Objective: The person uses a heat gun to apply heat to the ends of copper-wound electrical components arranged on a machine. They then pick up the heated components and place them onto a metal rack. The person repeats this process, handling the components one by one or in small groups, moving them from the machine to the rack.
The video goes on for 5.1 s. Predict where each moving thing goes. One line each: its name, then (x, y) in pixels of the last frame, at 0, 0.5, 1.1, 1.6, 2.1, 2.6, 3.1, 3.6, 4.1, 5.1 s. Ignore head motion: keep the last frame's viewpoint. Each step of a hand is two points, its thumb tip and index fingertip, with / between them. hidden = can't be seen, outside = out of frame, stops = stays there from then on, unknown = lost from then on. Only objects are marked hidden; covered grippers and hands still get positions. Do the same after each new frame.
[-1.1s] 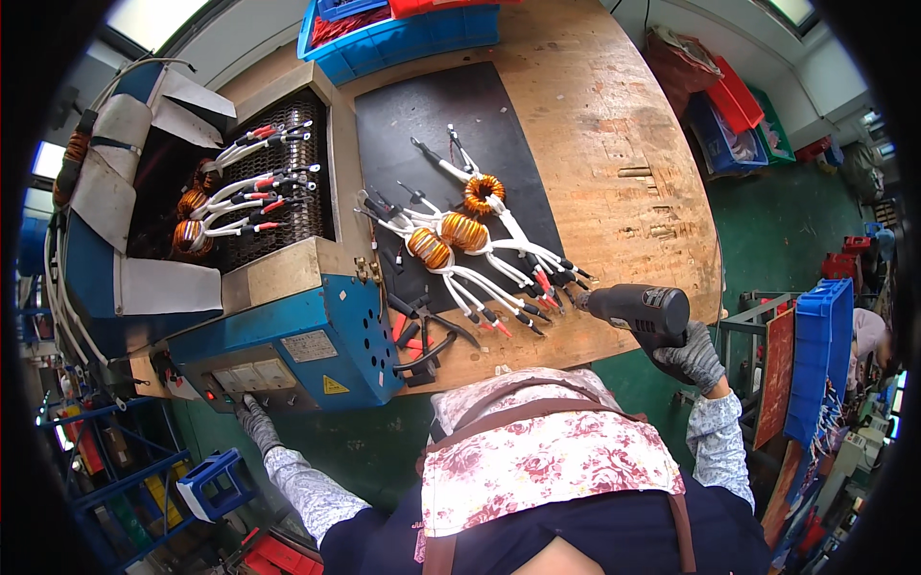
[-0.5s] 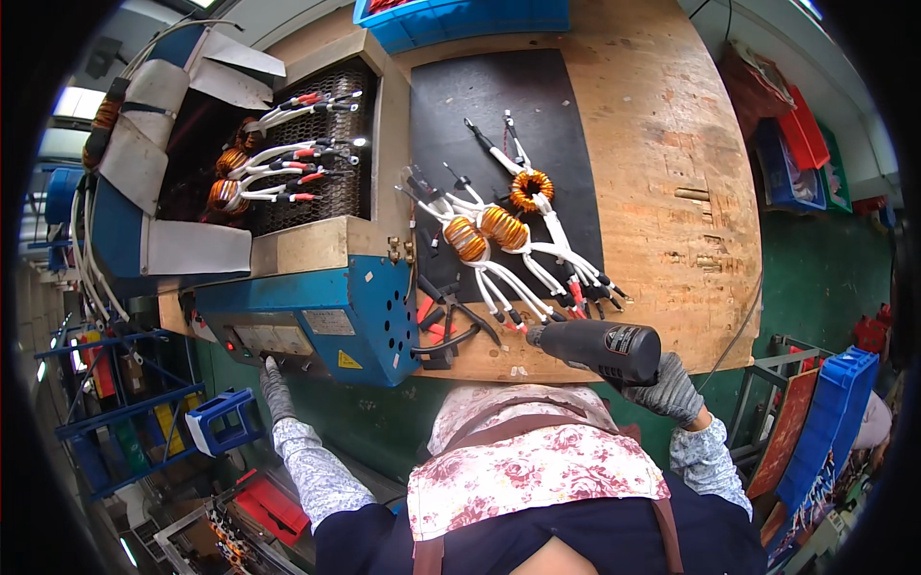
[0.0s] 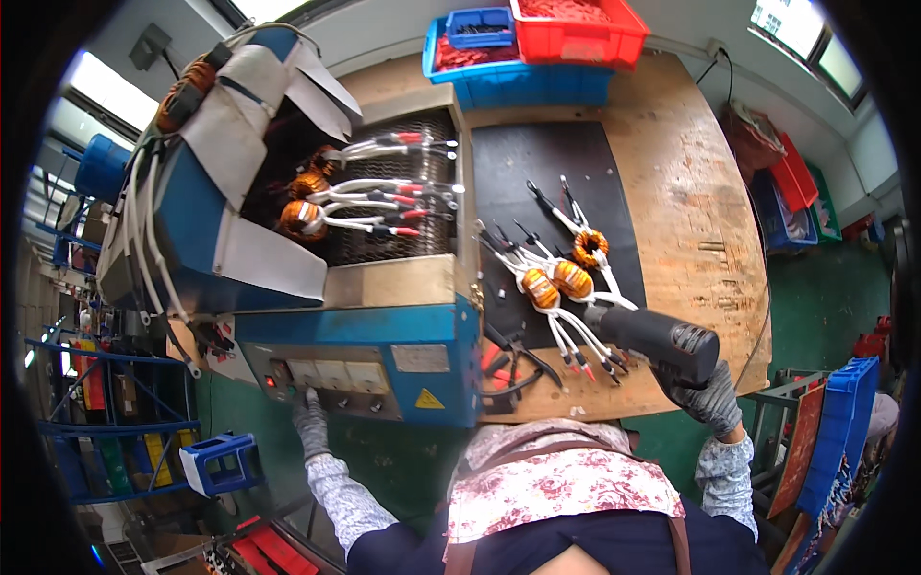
black heat gun: (659, 339) (529, 229) (515, 227) (534, 202) (531, 180) (522, 157) (518, 156) (516, 149) (523, 143) (515, 163)
right hand: (670, 384)/(674, 364) (553, 288)/(559, 266) (537, 286)/(541, 265) (546, 266)/(549, 247) (544, 246)/(546, 226) (536, 223)/(539, 203) (535, 222)/(538, 205) (532, 214)/(536, 197) (542, 206)/(547, 190) (546, 232)/(550, 207)

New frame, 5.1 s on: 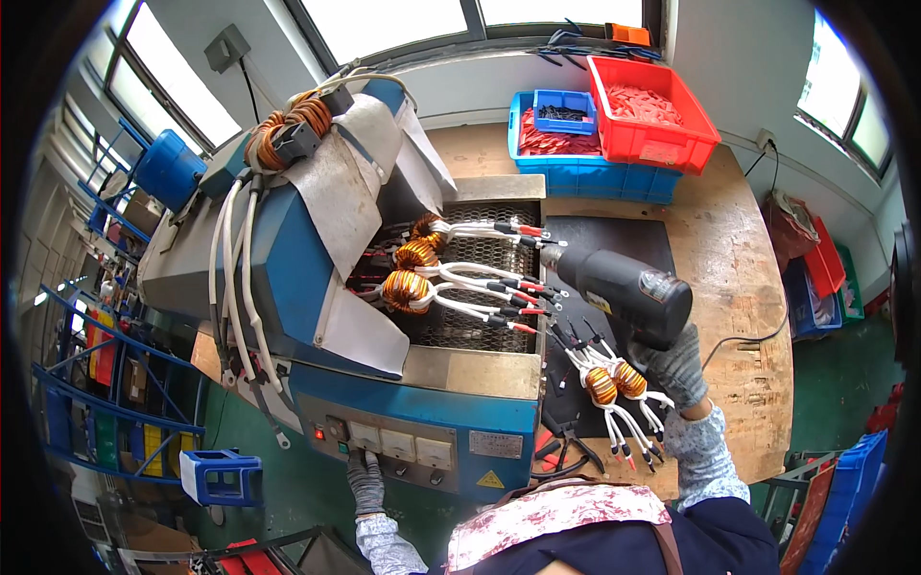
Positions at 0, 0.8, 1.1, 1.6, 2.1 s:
black heat gun: (627, 289) (707, 348) (727, 368) stops
left hand: (369, 452)/(362, 445) (360, 451)/(354, 445) (348, 450)/(342, 445) (360, 450)/(354, 443) (361, 455)/(362, 460)
right hand: (633, 346)/(638, 323) (727, 370)/(728, 351) (730, 399)/(738, 381) (644, 362)/(644, 344) (533, 311)/(522, 301)

